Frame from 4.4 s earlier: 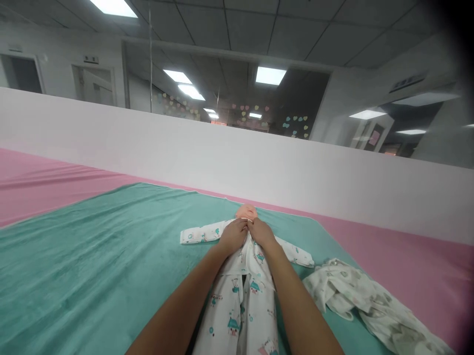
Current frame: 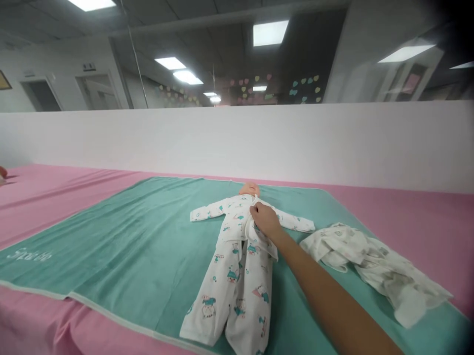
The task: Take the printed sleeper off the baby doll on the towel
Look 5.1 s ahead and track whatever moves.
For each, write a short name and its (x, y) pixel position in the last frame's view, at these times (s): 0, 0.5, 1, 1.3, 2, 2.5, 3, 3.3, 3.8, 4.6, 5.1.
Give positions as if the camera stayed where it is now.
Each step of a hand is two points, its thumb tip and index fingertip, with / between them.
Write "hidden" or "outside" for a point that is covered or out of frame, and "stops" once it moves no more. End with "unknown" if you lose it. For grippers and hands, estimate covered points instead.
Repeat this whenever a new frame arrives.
white baby top with teal print: (245, 219) (248, 216) (251, 220) (250, 218) (248, 218) (243, 216) (242, 214) (242, 214) (243, 214) (244, 214) (257, 216)
right hand: (253, 207)/(256, 214) (261, 204)/(259, 210) (259, 209)/(256, 208) (257, 209)/(255, 209) (257, 209)/(257, 211) (246, 228)/(254, 229) (247, 227)/(251, 232) (243, 231)/(251, 226) (249, 230)/(249, 229) (253, 222)/(254, 224) (292, 221)/(293, 220)

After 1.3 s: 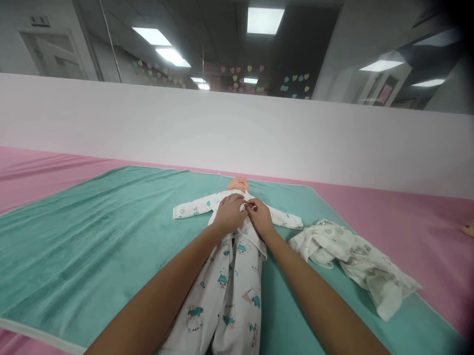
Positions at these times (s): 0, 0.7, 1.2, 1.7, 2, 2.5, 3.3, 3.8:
left hand: (244, 211)/(248, 204) (239, 211)/(241, 203) (231, 221)/(239, 216) (233, 222)/(236, 220) (230, 220)/(237, 219) (230, 222)/(239, 215) (227, 225)/(236, 227) (232, 225)/(234, 216)
right hand: (248, 206)/(246, 206) (248, 207)/(247, 208) (236, 227)/(244, 228) (238, 226)/(242, 232) (232, 231)/(241, 225) (240, 230)/(239, 229) (245, 221)/(245, 223) (282, 219)/(283, 218)

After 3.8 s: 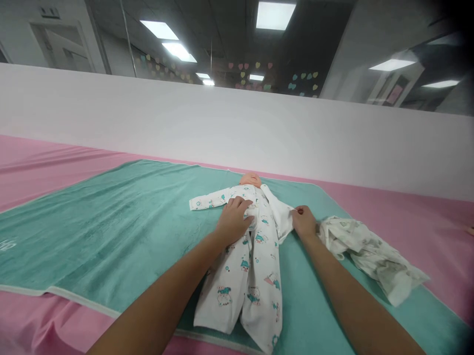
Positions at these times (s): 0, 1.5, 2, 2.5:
white baby top with teal print: (263, 207) (220, 204) (215, 202) (224, 208)
left hand: (251, 216)/(253, 208) (197, 197)/(199, 200) (192, 196)/(193, 199) (189, 195)/(192, 198)
right hand: (296, 213)/(296, 213) (228, 203)/(226, 198) (231, 198)/(227, 192) (247, 190)/(244, 186)

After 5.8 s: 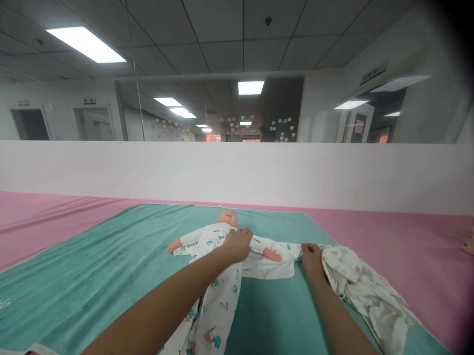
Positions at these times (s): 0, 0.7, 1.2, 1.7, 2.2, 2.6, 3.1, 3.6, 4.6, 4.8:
white baby top with teal print: (267, 260) (257, 256) stops
white baby pants with teal print: (211, 301) (201, 287) (198, 298) (199, 301) (207, 301) (206, 306) (214, 289) (208, 287) (201, 290) (200, 296)
left hand: (248, 244)/(250, 237) (202, 240)/(203, 236) (204, 245)/(199, 249) (187, 277)/(199, 252) (202, 261)/(204, 260) (197, 293)/(214, 268) (211, 265)/(207, 269) (206, 263)/(204, 265) (196, 278)/(204, 270) (194, 288)/(200, 285)
right hand: (304, 243)/(303, 244) (230, 269)/(239, 239) (229, 269)/(234, 258) (227, 292)/(231, 263) (241, 262)/(245, 265) (234, 293)/(233, 274) (238, 268)/(242, 264) (220, 330)/(235, 264) (227, 314)/(214, 304) (227, 318)/(211, 310)

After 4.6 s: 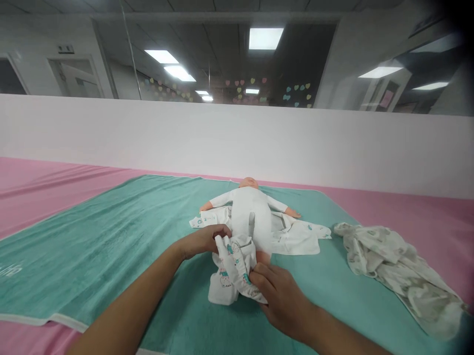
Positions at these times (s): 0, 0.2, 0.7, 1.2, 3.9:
baby doll with white cloth body: (250, 209) (250, 209) (250, 209) (250, 209) (222, 236)
white baby pants with teal print: (234, 268) (234, 274) (233, 280) (233, 297) (211, 302)
left hand: (225, 255)/(231, 246) (224, 266)/(230, 262) (212, 282)/(223, 270) (201, 295)/(218, 284) outside
right hand: (261, 292)/(248, 282) (262, 295)/(244, 287) (264, 290)/(251, 286) (264, 312)/(254, 300) (229, 269)/(236, 290)

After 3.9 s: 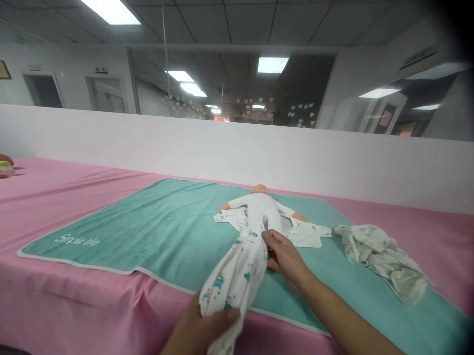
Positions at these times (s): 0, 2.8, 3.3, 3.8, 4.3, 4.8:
baby doll with white cloth body: (260, 211) (166, 198) stops
white baby top with teal print: (293, 231) (293, 231) (293, 231) (293, 231) (257, 235) (251, 229)
white baby pants with teal print: (233, 281) (224, 254) stops
left hand: (239, 304)/(238, 289) (213, 209)/(219, 209) (216, 206)/(219, 208) (226, 210)/(225, 207) (231, 210)/(226, 208) (248, 205)/(246, 200)
right hand: (265, 230)/(268, 246) (176, 191)/(177, 190) (174, 194)/(175, 195) (227, 202)/(226, 195) (308, 222)/(310, 223) (309, 217)/(305, 217)

